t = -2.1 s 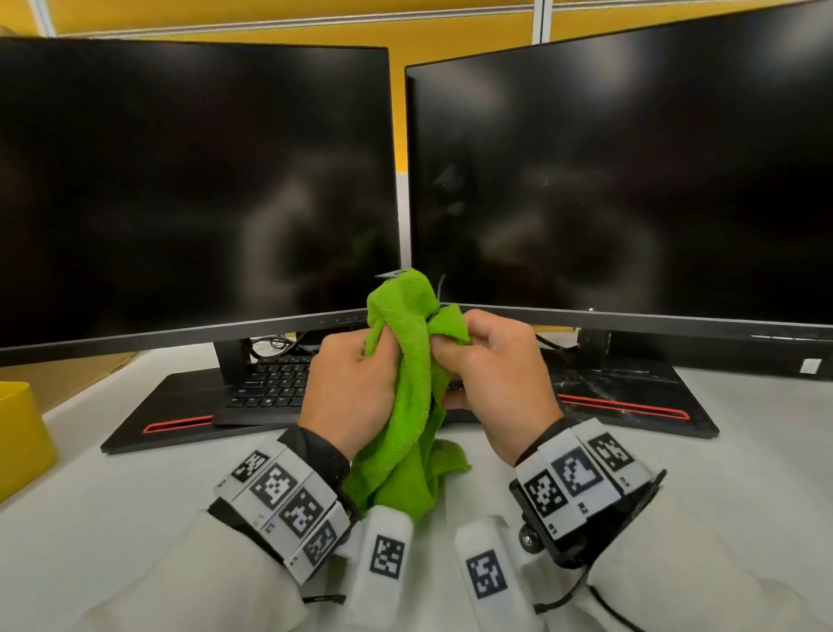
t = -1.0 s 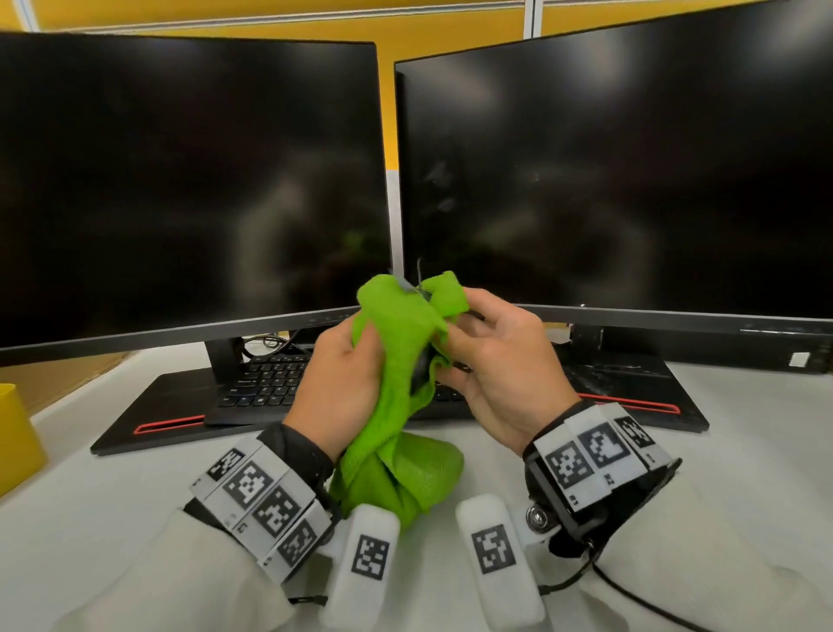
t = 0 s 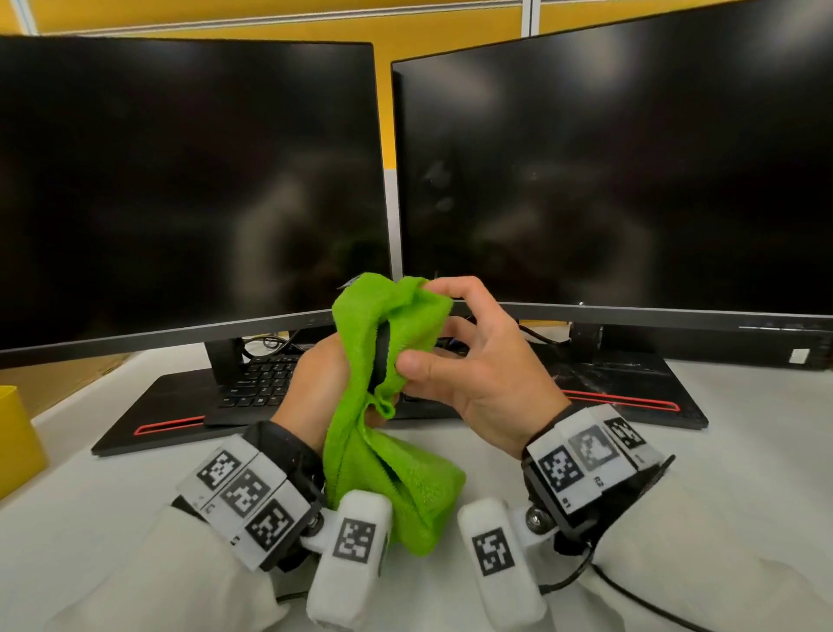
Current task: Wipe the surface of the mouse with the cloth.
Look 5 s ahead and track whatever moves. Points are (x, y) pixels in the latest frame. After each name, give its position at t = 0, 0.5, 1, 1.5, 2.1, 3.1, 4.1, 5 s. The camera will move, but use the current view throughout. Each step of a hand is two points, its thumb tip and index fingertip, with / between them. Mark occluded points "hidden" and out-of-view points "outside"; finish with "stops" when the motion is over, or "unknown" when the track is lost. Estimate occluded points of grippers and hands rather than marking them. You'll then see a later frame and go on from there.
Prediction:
green cloth: (377, 410) (400, 399) (400, 396) (380, 396) (387, 428) (373, 404) (392, 409) (365, 399)
black wired mouse with red wheel: (384, 352) (397, 345) (409, 339) (421, 333) (421, 330) (418, 343) hidden (376, 364)
left hand: (400, 332)/(385, 362) (443, 354)/(443, 349) (427, 345)/(443, 339) (382, 313)/(413, 325) (390, 329)/(414, 344) (340, 289)/(365, 300) (410, 332)/(407, 321) (305, 315)/(325, 330)
right hand: (398, 363)/(415, 295) (436, 321)/(438, 305) (454, 307)/(433, 280) (447, 328)/(446, 305) (447, 358)/(444, 294) (440, 357)/(435, 293) (425, 345)/(402, 324) (398, 383)/(393, 372)

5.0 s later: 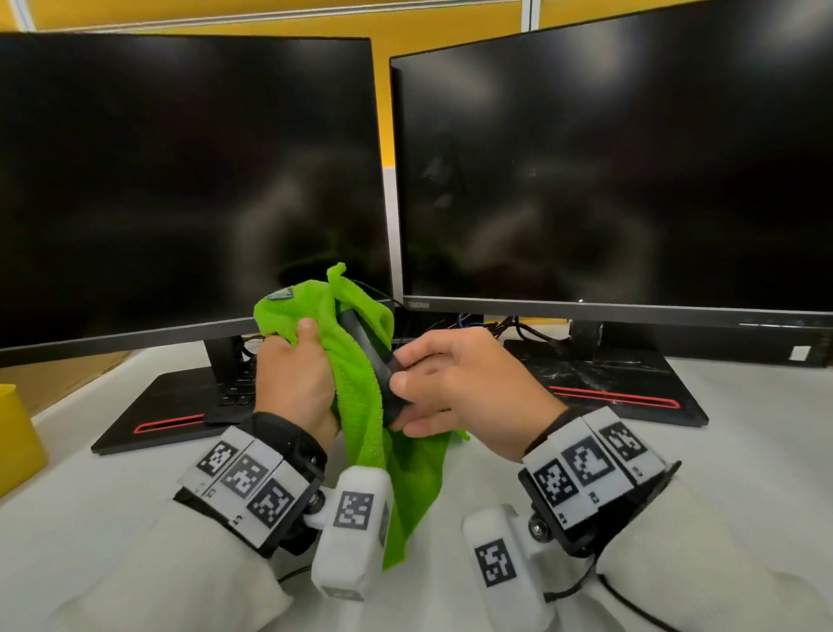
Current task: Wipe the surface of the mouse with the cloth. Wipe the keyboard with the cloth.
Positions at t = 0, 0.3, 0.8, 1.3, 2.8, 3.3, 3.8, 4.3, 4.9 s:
green cloth: (364, 397) (377, 420) (412, 428) (411, 394) (592, 414) (582, 424) (586, 425) (622, 415) (580, 403)
black wired mouse with red wheel: (375, 362) (392, 314) (377, 325) (354, 316) (390, 346) (394, 353) stops
left hand: (304, 313)/(324, 328) (325, 336)/(284, 283) (337, 291)/(427, 324) (321, 281)/(401, 312) (354, 307)/(423, 322) (364, 310)/(428, 330) (361, 311)/(425, 333) (354, 309)/(418, 326) (358, 313)/(414, 332)
right hand: (396, 382)/(392, 370) (434, 346)/(417, 334) (419, 356)/(397, 345) (388, 415)/(406, 403) (565, 377)/(560, 373) (565, 393)/(573, 384) (577, 391)/(599, 381) (614, 366)/(630, 372) (560, 358)/(552, 354)

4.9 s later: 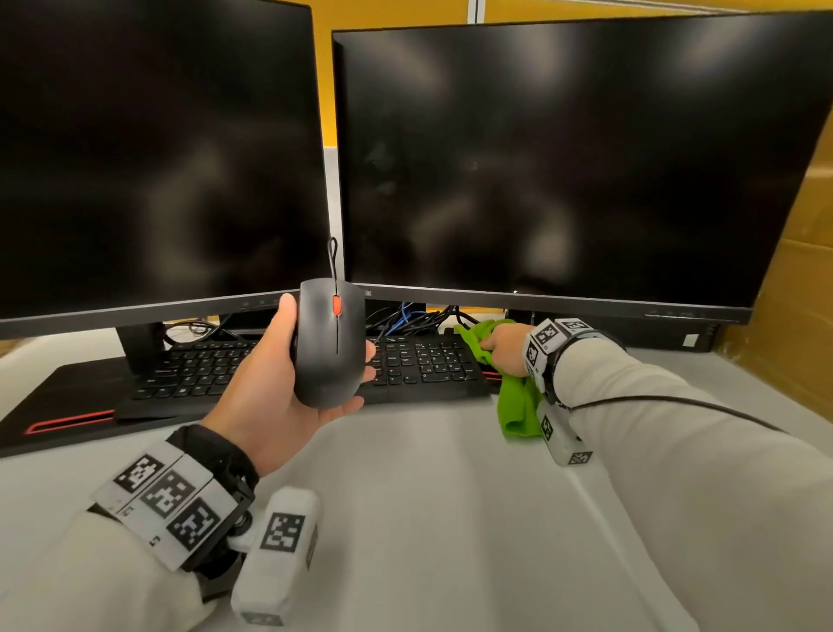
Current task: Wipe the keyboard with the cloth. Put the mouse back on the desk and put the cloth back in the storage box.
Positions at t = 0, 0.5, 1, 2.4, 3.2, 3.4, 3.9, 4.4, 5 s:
green cloth: (512, 387) (532, 413) (535, 390) (365, 403) (359, 382) (354, 381) (361, 392) (359, 387) (341, 366)
black wired mouse with red wheel: (329, 343) (335, 353) (348, 368) (310, 327) (400, 339) (493, 365) (541, 383) (528, 379) hidden
left hand: (295, 300)/(355, 320) (304, 308)/(365, 337) (318, 318)/(384, 371) (271, 288)/(361, 328) (300, 289)/(366, 326) (327, 310)/(360, 331) (339, 322)/(363, 345) (334, 318)/(363, 335) (305, 299)/(330, 314)
right hand: (495, 345)/(488, 342) (514, 360)/(527, 365) (527, 347)/(517, 338) (368, 371)/(336, 367) (384, 357)/(420, 294) (474, 363)/(497, 348) (513, 371)/(547, 338) (490, 353)/(537, 334) (442, 435)/(407, 363)

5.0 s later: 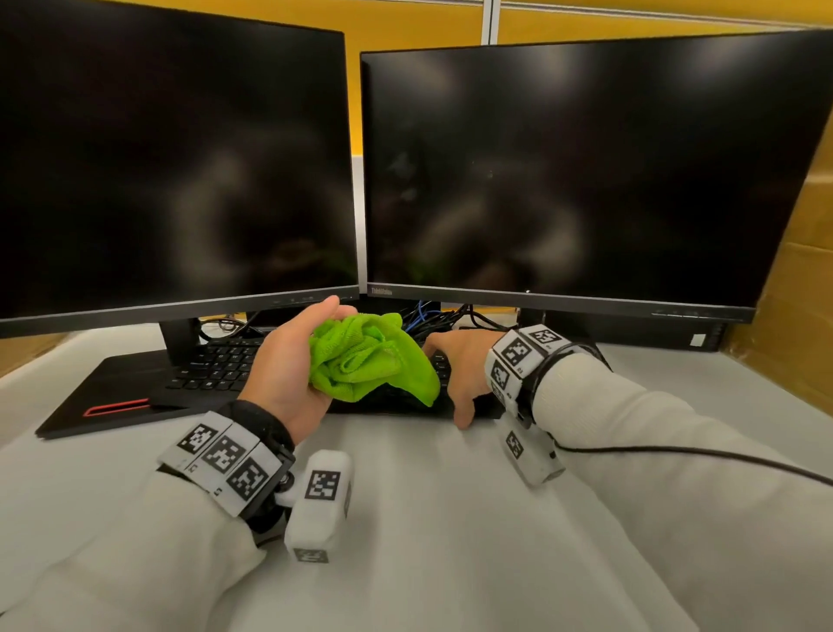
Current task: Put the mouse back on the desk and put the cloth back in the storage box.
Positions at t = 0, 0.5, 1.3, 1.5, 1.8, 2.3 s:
green cloth: (368, 357) (371, 359) (317, 315) (134, 333) outside hidden
left hand: (337, 295)/(359, 309) (341, 299)/(361, 311) (310, 338)/(318, 264) (161, 354)/(139, 286) outside outside
right hand: (459, 423)/(426, 357) (468, 397)/(433, 354) (337, 318)/(338, 301) (159, 280)/(157, 295) outside outside

